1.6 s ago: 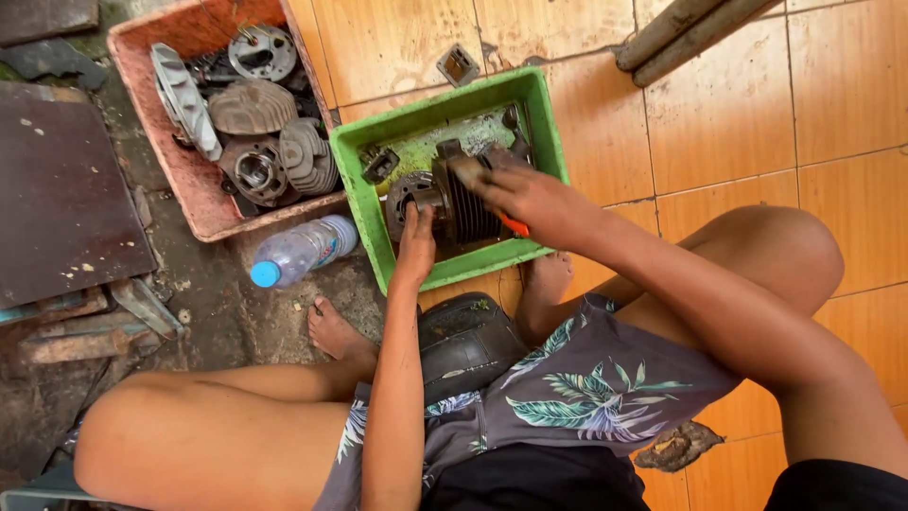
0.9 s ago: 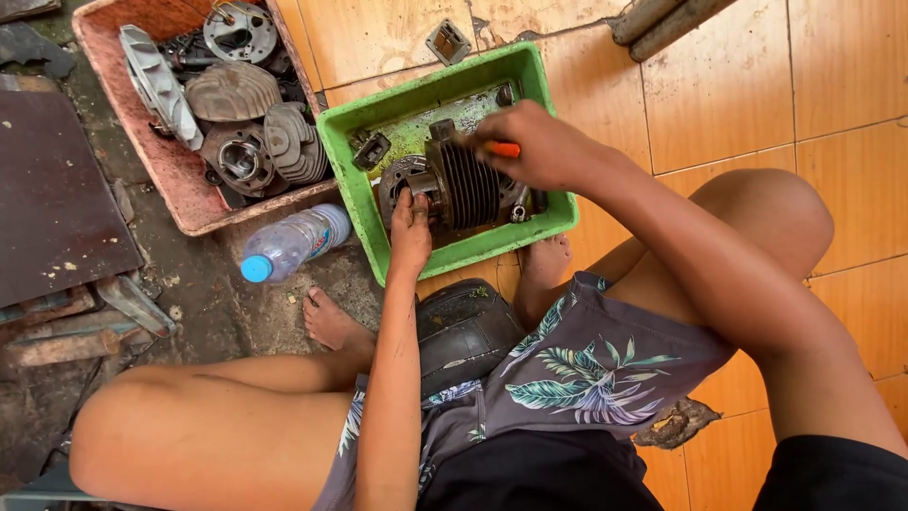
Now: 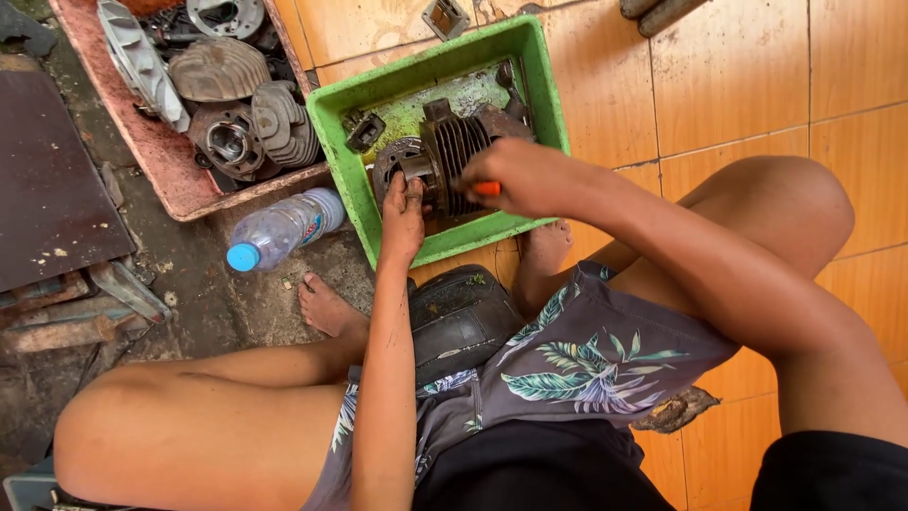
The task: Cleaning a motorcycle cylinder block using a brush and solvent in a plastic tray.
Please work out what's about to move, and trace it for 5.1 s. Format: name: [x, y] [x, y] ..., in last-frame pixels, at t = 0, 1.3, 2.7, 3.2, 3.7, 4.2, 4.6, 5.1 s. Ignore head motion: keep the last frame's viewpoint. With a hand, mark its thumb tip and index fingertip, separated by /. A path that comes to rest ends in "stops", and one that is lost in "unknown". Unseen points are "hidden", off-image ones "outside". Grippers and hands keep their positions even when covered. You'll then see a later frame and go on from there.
orange-handled brush: [478, 187] [475, 175] [468, 161] [472, 173] [466, 139] [485, 197] [501, 234] [498, 175]
right hand: [478, 199]/[470, 197] [474, 198]/[468, 200] [462, 176]/[458, 180] [459, 204]/[457, 201] [467, 153]/[463, 147] [494, 205]/[478, 205] [493, 237]/[486, 242] [495, 187]/[490, 187]

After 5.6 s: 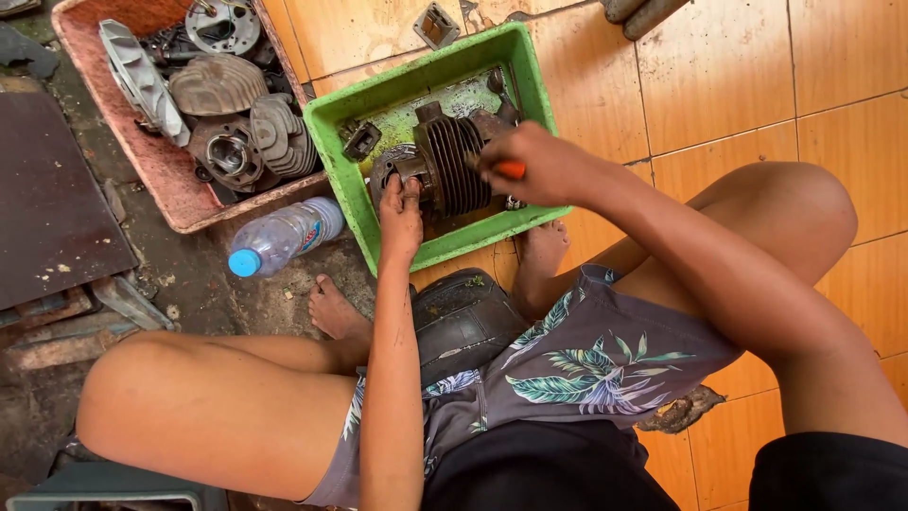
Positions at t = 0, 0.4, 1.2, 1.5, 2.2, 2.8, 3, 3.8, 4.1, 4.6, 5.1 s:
orange-handled brush: [497, 168] [501, 165] [499, 169] [498, 157] [457, 64] [437, 88] [455, 76] [447, 70] [446, 73] [449, 73] [440, 85]
right hand: [490, 183]/[488, 182] [496, 178]/[492, 178] [493, 184]/[483, 179] [495, 176]/[475, 167] [443, 77]/[438, 72] [428, 107]/[434, 97] [450, 92]/[450, 88] [443, 76]/[448, 85] [444, 81]/[447, 87] [442, 86]/[448, 84] [436, 99]/[439, 99]

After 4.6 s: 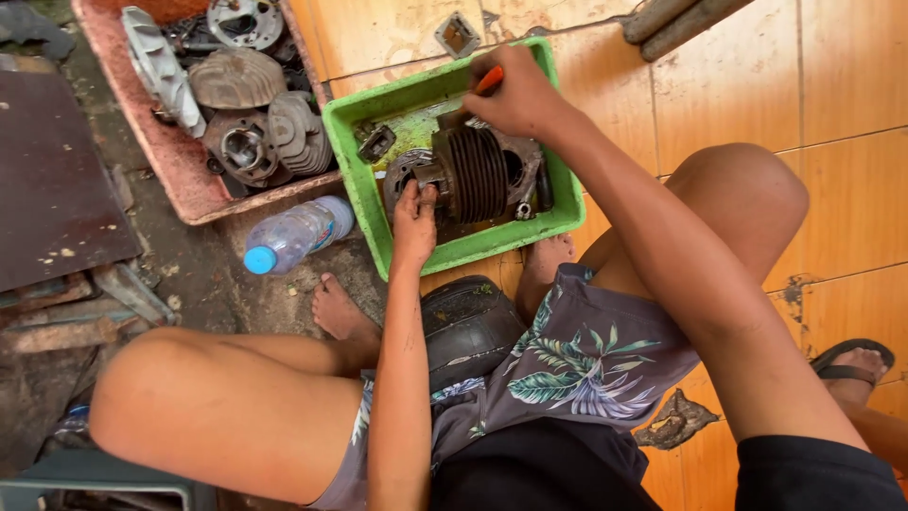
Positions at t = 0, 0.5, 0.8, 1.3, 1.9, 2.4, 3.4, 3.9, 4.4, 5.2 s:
orange-handled brush: [480, 89] [471, 100] [475, 95] [473, 92] [473, 95] [449, 111] [431, 117] [426, 162] [454, 163] [441, 174]
left hand: [433, 191]/[414, 184] [435, 194]/[417, 186] [435, 193]/[418, 185] [435, 194]/[418, 186] [434, 192]/[416, 185] [417, 183]/[435, 195] [424, 186]/[417, 179] [420, 180]/[421, 173] [413, 182]/[431, 196] [418, 180]/[433, 174]
right hand: [472, 102]/[478, 100] [465, 114]/[468, 114] [471, 103]/[479, 93] [465, 101]/[470, 98] [464, 105]/[465, 109] [410, 117]/[421, 130] [416, 125]/[437, 149] [427, 183]/[448, 185] [433, 153]/[444, 174] [433, 175]/[440, 198]

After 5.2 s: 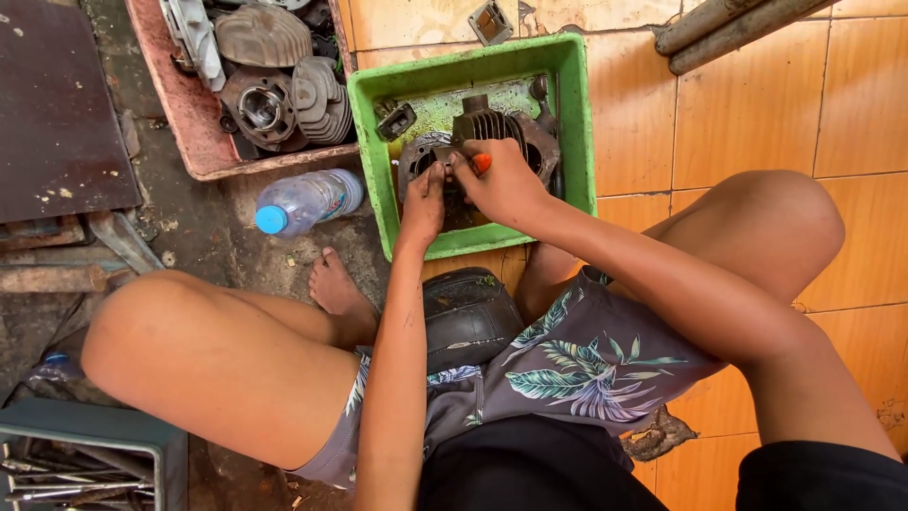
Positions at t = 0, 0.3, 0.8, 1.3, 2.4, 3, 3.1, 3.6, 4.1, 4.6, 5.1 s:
orange-handled brush: [467, 160] [462, 163] [472, 130] [465, 106] [465, 226] [460, 203] [459, 232] [462, 214] [466, 228] [468, 217] [470, 177]
dark finned cylinder block: [477, 153] [476, 153] [477, 176] [481, 176] [485, 163] [485, 158] [486, 161] [484, 163] [486, 167] [482, 163] [480, 154]
left hand: [437, 167]/[450, 164] [438, 167]/[442, 161] [421, 168]/[429, 165] [406, 171]/[438, 159] [401, 166]/[430, 157] [408, 161]/[434, 150] [405, 164]/[435, 156] stops
right hand: [459, 160]/[463, 184] [455, 167]/[461, 187] [459, 138]/[458, 133] [448, 124]/[447, 118] [481, 238]/[463, 236] [480, 209]/[452, 209] [484, 237]/[458, 243] [479, 220]/[453, 217] [482, 237]/[456, 235] [482, 223]/[459, 219] [463, 178]/[467, 190]

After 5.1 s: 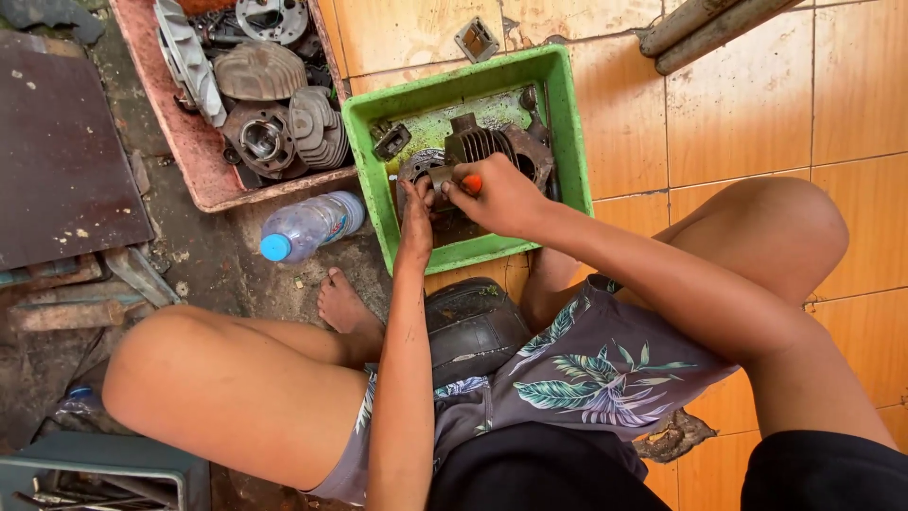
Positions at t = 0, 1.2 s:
orange-handled brush: [463, 186] [456, 149]
dark finned cylinder block: [474, 162] [479, 188]
right hand: [456, 187]/[460, 198] [452, 163]/[462, 160]

